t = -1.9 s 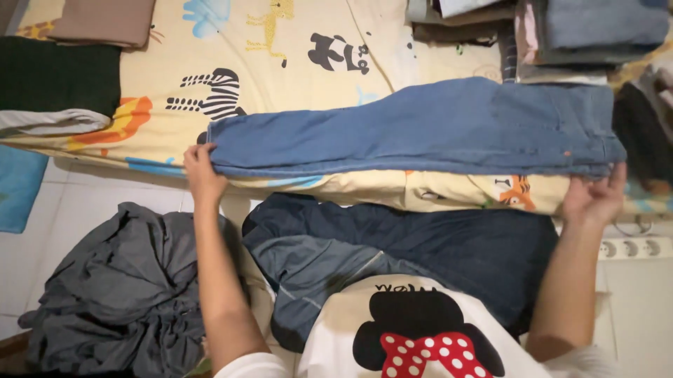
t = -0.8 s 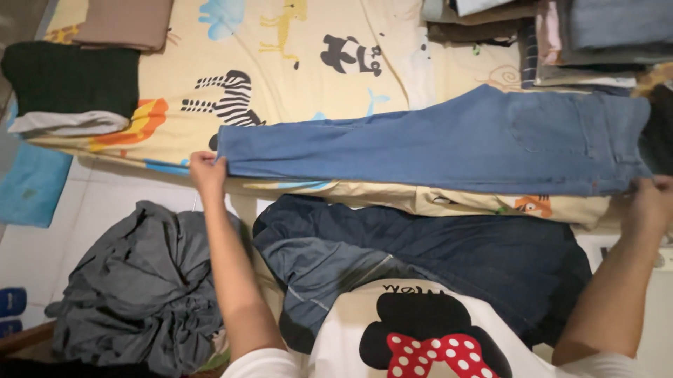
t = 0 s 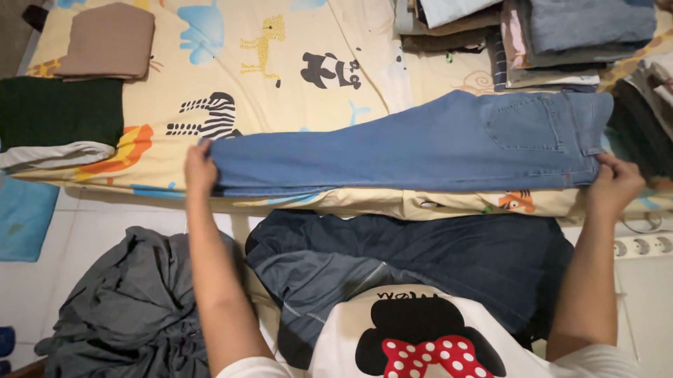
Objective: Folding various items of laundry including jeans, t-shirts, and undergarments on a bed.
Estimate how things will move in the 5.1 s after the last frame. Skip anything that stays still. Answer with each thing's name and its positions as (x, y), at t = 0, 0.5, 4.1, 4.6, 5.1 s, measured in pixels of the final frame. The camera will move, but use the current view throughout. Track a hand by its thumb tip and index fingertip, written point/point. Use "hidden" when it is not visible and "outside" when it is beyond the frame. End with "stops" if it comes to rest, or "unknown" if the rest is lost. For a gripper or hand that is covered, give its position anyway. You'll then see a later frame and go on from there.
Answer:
blue jeans: (412, 147) (427, 152) (428, 106) (383, 159) (393, 136)
left hand: (209, 155)/(209, 135) (386, 152)/(387, 137) (352, 137)/(342, 120) (338, 185)/(327, 185) (436, 178)/(438, 136)
right hand: (606, 172)/(601, 159) (406, 172)/(404, 153) unknown

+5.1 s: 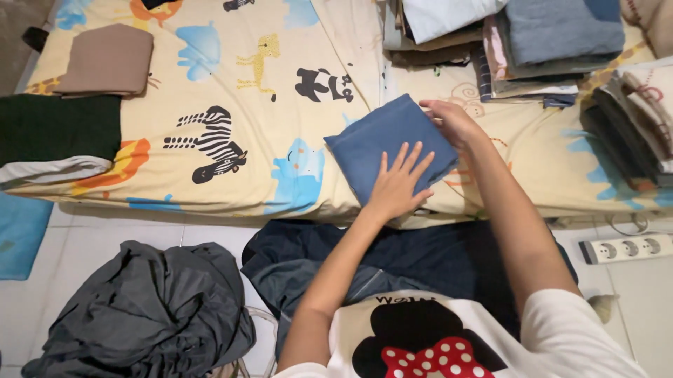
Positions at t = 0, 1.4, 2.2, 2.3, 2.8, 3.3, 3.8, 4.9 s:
blue jeans: (389, 149) (389, 171) (319, 232) (268, 241) (66, 57) (59, 98) (65, 96) (65, 96)
tan garment: (105, 61) (105, 61) (105, 61) (105, 61) (105, 61) (105, 61) (105, 61) (155, 73)
left hand: (432, 190)/(433, 149) (379, 151)/(357, 142) (315, 210)/(316, 189) (281, 220)/(283, 198) (51, 91)/(26, 86) (101, 156)/(64, 175) (164, 128)/(150, 125) (161, 94)/(144, 90)
right hand: (428, 104)/(420, 99) (414, 146)/(423, 125) (356, 156)/(349, 141) (342, 161)/(336, 139) (342, 156)/(332, 139) (341, 154)/(329, 138) (338, 151)/(329, 130) (331, 133)/(321, 110)

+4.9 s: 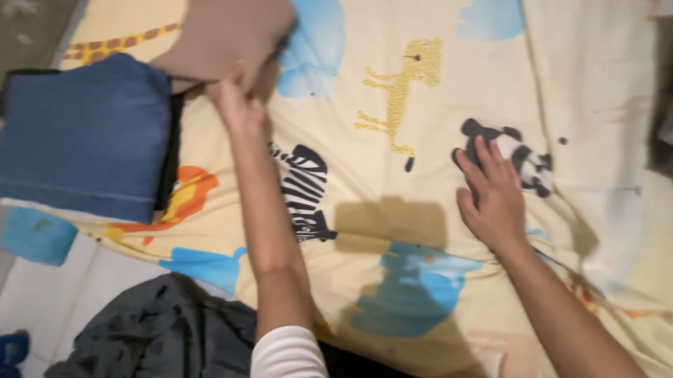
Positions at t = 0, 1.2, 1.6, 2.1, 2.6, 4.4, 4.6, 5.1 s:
tan garment: (229, 40) (101, 63) (167, 55) outside (428, 144) (547, 244) (486, 277) (469, 322)
left hand: (236, 67)/(215, 55) (218, 71)/(191, 52) outside (403, 62)/(394, 14) (406, 168)/(394, 132) (411, 242)/(419, 231) (415, 314)/(441, 306) (406, 365)/(435, 354)
right hand: (464, 187)/(461, 150) (486, 167)/(475, 137) (468, 65)/(485, 13) (517, 54)/(463, 48) (470, 148)/(486, 110) outside (563, 336)/(537, 315) outside

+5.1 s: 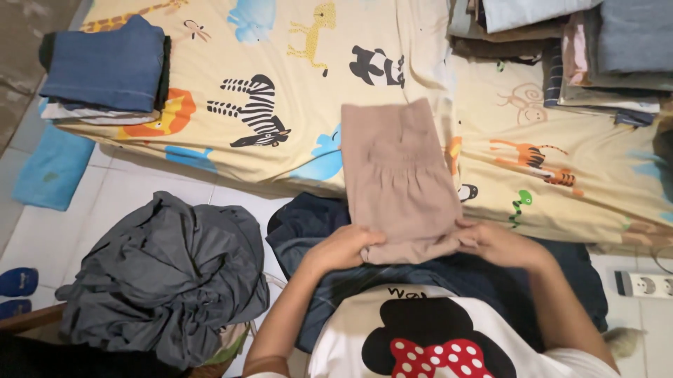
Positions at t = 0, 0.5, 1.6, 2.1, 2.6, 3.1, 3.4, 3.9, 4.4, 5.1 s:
tan garment: (400, 181) (396, 136) (391, 130) (384, 136) (376, 135) (380, 137) (359, 145) (221, 148) (51, 11) (87, 52)
left hand: (361, 244)/(382, 229) (363, 145)/(341, 119) (387, 130)/(381, 107) (368, 131)/(350, 106) (363, 137)/(340, 126) (379, 141)/(370, 124) (356, 149)/(344, 126) (190, 111)/(185, 102) (115, 55)/(80, 55) (126, 86)/(92, 91)
right hand: (460, 238)/(446, 235) (429, 134)/(439, 99) (394, 127)/(394, 107) (398, 117)/(402, 93) (410, 114)/(407, 96) (421, 111)/(414, 98) (399, 121)/(388, 111) (366, 142)/(361, 122) (369, 144)/(361, 125) (363, 146)/(354, 125)

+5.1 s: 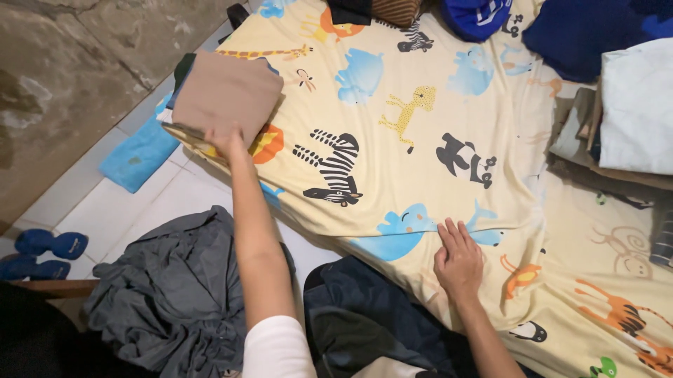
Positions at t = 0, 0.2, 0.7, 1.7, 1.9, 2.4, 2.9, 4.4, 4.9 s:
tan garment: (226, 97) (226, 99) (282, 164) (233, 91) (232, 89) (227, 129) stops
left hand: (238, 121)/(210, 118) (228, 118)/(217, 135) (271, 198)/(267, 186) (240, 131)/(224, 121) (247, 135)/(218, 127) (391, 209)/(377, 183) (405, 222)/(391, 189) (389, 188)/(367, 165) (406, 181)/(388, 159)
right hand: (444, 248)/(440, 224) (444, 251)/(440, 227) (445, 249)/(442, 226) (450, 252)/(445, 228) (451, 252)/(445, 229) (443, 249)/(443, 225) (531, 279)/(561, 259) (437, 126)/(434, 96) unknown

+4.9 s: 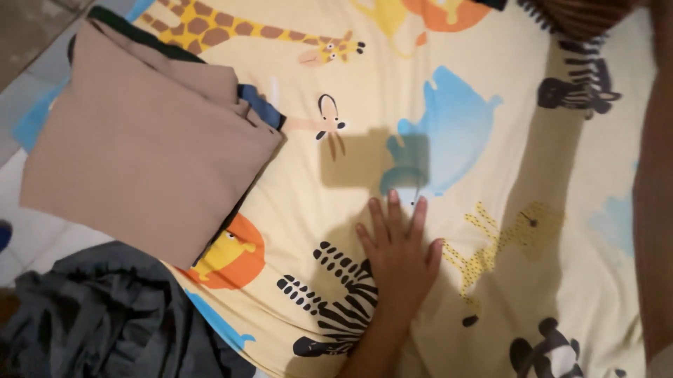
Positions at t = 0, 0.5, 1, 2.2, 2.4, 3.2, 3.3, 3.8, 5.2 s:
black undershorts: hidden hidden hidden (483, 357) (477, 352) (473, 372) outside outside outside
left hand: (440, 237)/(423, 198) (458, 237)/(456, 196) (460, 252)/(473, 208) (435, 341)/(450, 308) (425, 331)/(448, 308) (424, 304)/(422, 306) (425, 308)/(416, 310) (440, 352)/(435, 342) outside

